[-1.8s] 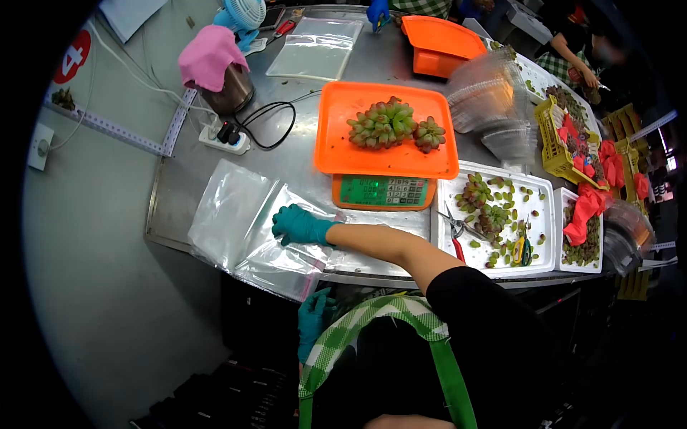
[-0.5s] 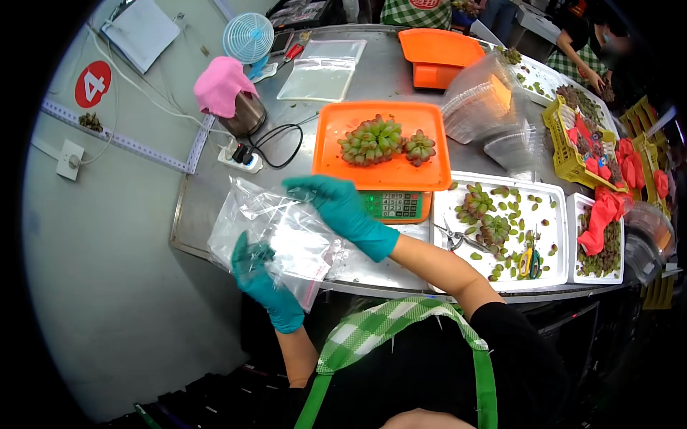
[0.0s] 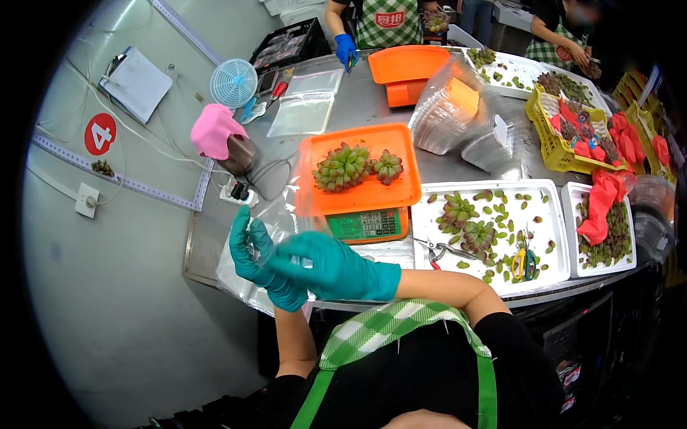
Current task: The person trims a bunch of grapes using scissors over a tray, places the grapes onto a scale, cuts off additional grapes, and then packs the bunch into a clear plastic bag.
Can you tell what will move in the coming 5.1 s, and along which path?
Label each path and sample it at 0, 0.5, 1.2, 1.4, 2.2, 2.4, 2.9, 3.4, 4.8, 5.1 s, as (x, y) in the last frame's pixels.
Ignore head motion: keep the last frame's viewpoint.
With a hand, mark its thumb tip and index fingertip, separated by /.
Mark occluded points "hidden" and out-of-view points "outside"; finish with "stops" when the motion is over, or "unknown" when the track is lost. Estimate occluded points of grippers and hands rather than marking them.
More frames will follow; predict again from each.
clear plastic zip bag: (277, 204) (333, 135) (526, 123) (575, 144) (647, 340) (642, 354) (658, 321) (647, 332) (447, 125) (309, 93)
left hand: (261, 229)/(242, 215) (374, 227)/(366, 213) (452, 199)/(465, 179) (510, 228)/(513, 200) (574, 346)/(608, 280) (578, 341)/(610, 321) (586, 335)/(602, 307) (602, 300)/(612, 279) (372, 188)/(356, 148) (300, 192)/(301, 172)
right hand: (298, 277)/(272, 264) (336, 172)/(329, 129) (439, 124)/(473, 84) (487, 156)/(531, 122) (605, 346)/(635, 373) unknown

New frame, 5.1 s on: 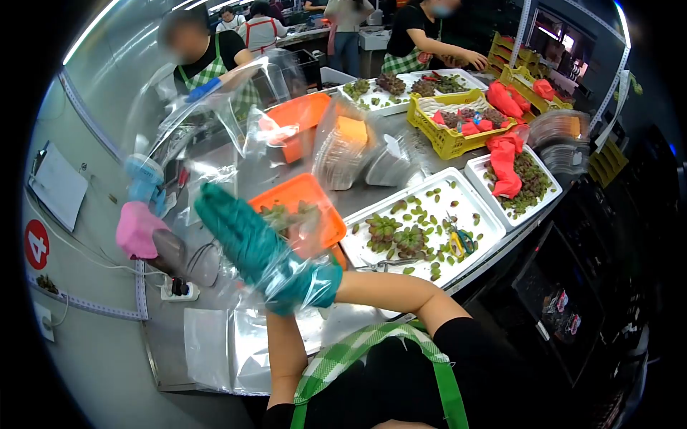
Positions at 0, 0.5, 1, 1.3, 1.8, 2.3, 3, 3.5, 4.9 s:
clear plastic zip bag: (231, 161) (158, 210) (208, 200) (209, 197) (189, 168) (412, 151) (454, 158) (469, 185) (485, 210)
large bunch of green-red grapes: (277, 220) (277, 220) (265, 228) (267, 231) (332, 220) (493, 233) (455, 224) (461, 228) (464, 159)
left hand: (246, 255)/(238, 238) (168, 234)/(168, 220) (229, 220)/(242, 209) (241, 219)/(255, 213) (250, 173)/(274, 172) (382, 112)/(380, 103) (461, 177)/(459, 176) (450, 206)/(476, 189) (483, 296)/(504, 278)
right hand: (245, 257)/(230, 217) (263, 289)/(238, 271) (273, 235)/(298, 224) (269, 232)/(283, 220) (371, 199)/(323, 198) (523, 228)/(495, 204) (479, 215)/(459, 203) (488, 218)/(466, 209) (484, 160)/(469, 151)

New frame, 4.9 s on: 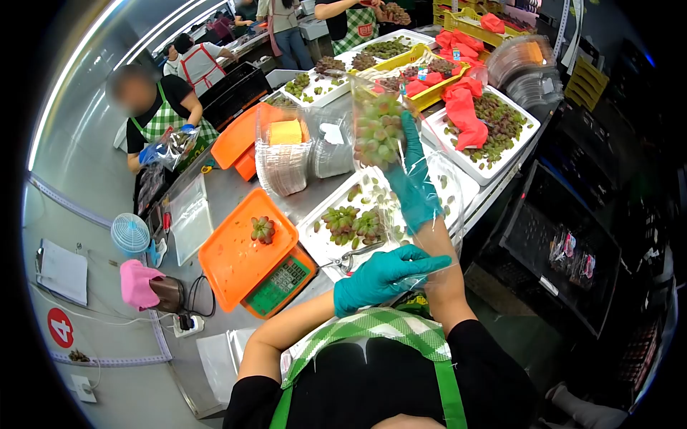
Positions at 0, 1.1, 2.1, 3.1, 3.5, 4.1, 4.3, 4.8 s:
clear plastic zip bag: (406, 182) (210, 335) (219, 312) (232, 281) (244, 283) (264, 286) (280, 283) (246, 318)
large bunch of green-red grapes: (379, 129) (194, 346) (189, 336) (219, 293) (227, 296) (207, 292) (211, 283) (253, 295)
small cluster of green-red grapes: (262, 230) (262, 230) (250, 219) (227, 278) (227, 274) (212, 261) (218, 255) (224, 253)
left hand: (422, 283)/(443, 259) (191, 357)/(187, 333) (181, 356)/(179, 326) (203, 303)/(204, 278) (216, 305)/(221, 278) (199, 302)/(204, 276) (204, 298)/(212, 271) (227, 301)/(243, 273)
right hand: (396, 123)/(382, 118) (237, 293)/(230, 291) (243, 189)/(226, 217) (212, 271)/(214, 259) (218, 278)/(229, 252) (288, 240)/(287, 190) (291, 293)/(286, 227) (255, 340)/(184, 290)

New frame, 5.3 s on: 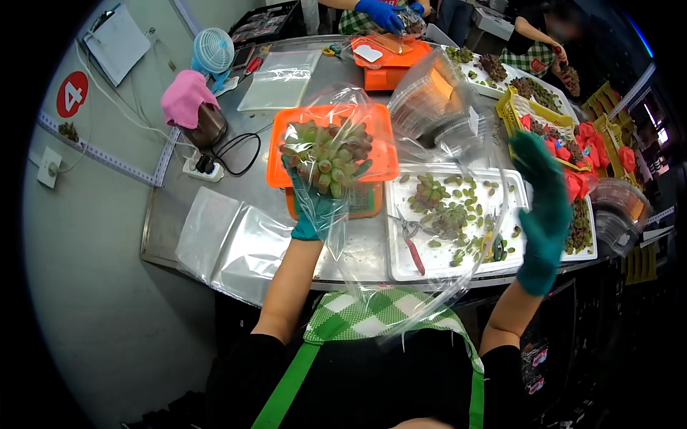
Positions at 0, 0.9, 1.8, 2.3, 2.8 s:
clear plastic zip bag: (386, 209) (391, 186) (381, 195) (382, 205) (363, 212)
large bunch of green-red grapes: (319, 157) (338, 165) (326, 158) (309, 150) (298, 158)
small cluster of green-red grapes: (354, 142) (380, 153) (363, 141) (339, 133) hidden
single loose grape: hidden hidden (413, 239) (467, 233) hidden
left hand: (295, 154)/(330, 138) (310, 163)/(340, 156) (306, 162)/(335, 148) (279, 157)/(312, 135) (269, 170)/(297, 151)
right hand: (508, 216)/(526, 151) (379, 210)/(362, 187) (422, 246)/(416, 228) (460, 231)/(481, 207) (487, 229)/(496, 222)

